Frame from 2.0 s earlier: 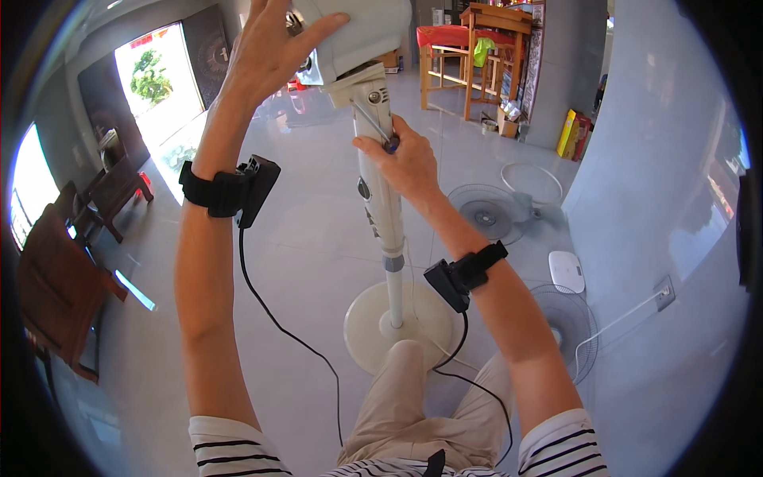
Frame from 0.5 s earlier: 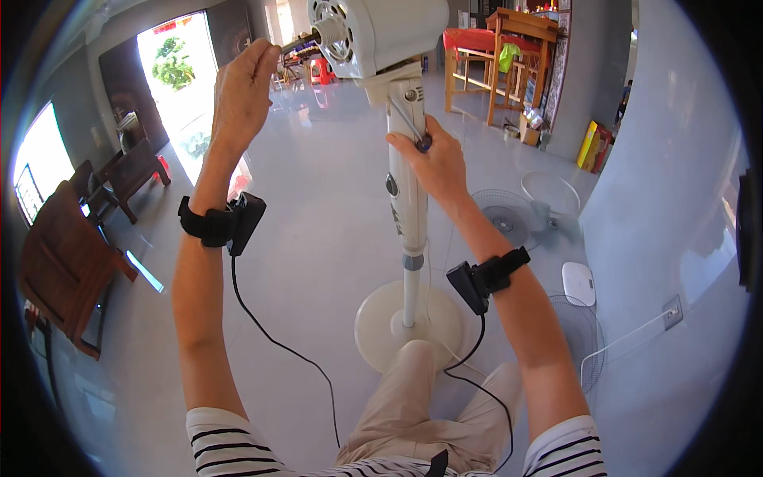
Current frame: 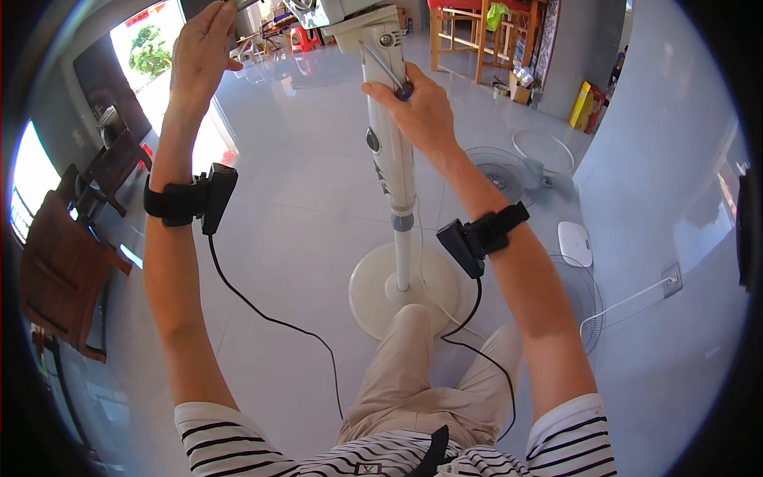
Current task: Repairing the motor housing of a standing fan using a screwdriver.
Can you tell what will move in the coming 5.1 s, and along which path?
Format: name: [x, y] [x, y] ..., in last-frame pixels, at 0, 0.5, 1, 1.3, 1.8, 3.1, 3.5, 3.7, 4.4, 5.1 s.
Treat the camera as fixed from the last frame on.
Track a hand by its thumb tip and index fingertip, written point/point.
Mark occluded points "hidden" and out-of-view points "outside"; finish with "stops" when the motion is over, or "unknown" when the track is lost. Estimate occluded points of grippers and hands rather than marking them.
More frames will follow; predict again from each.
left hand: [228, 6]/[229, 31] [228, 7]/[229, 33] [239, 14]/[248, 20] outside/[258, 6] outside/[257, 9] [263, 10]/[252, 25] [264, 8]/[243, 17] [260, 10]/[241, 18] outside/[255, 33] [249, 6]/[252, 31]

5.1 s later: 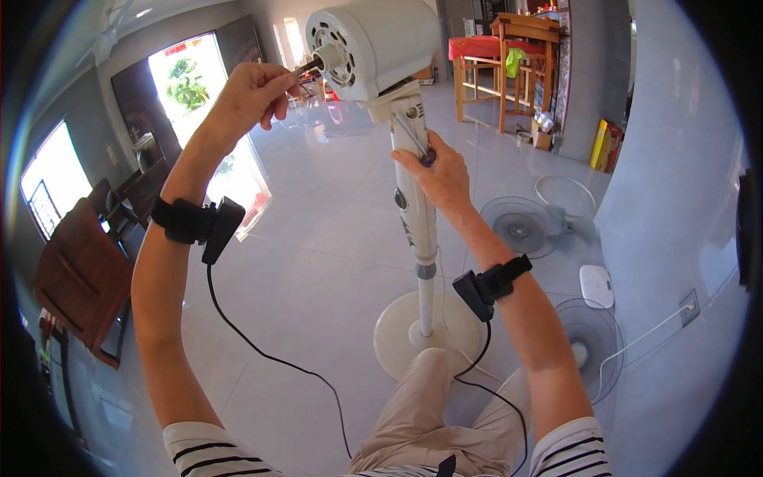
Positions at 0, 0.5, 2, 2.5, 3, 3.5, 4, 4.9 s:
left hand: [293, 75]/[296, 97] [287, 86]/[283, 80] [308, 79]/[294, 77] [300, 56]/[312, 87] [309, 60]/[309, 91] [310, 64]/[308, 87] [312, 72]/[301, 78] [314, 68]/[308, 92]

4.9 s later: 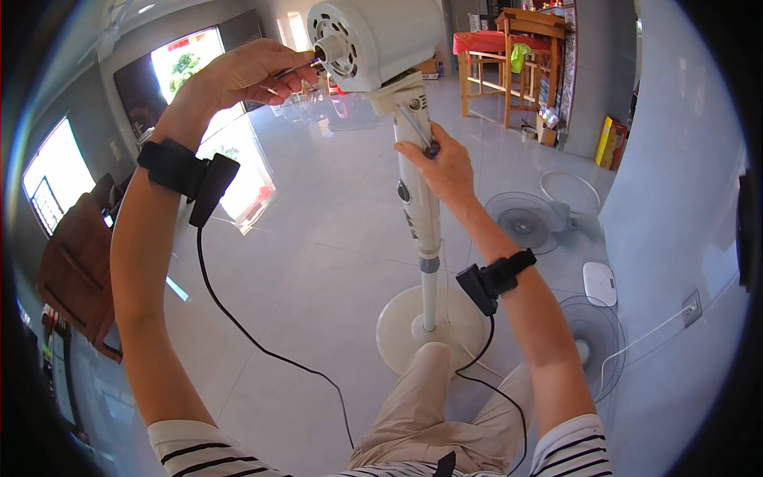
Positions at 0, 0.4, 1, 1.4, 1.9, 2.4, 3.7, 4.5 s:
screwdriver with dark purple handle: [421, 134] [419, 134] [421, 134] [425, 133] [425, 133] [423, 135] [431, 134] [445, 134]
left hand: [316, 59]/[310, 83] [317, 63]/[299, 87] [316, 60]/[297, 84] [294, 70]/[291, 73] [315, 51]/[313, 82] [306, 49]/[304, 68] [321, 65]/[307, 63] [336, 61]/[320, 69]
right hand: [397, 149]/[417, 132] [395, 150]/[415, 132] [396, 149]/[416, 132] [398, 149]/[418, 131] [399, 149]/[419, 134] [398, 150]/[420, 134] [404, 147]/[421, 132] [416, 146]/[428, 138]

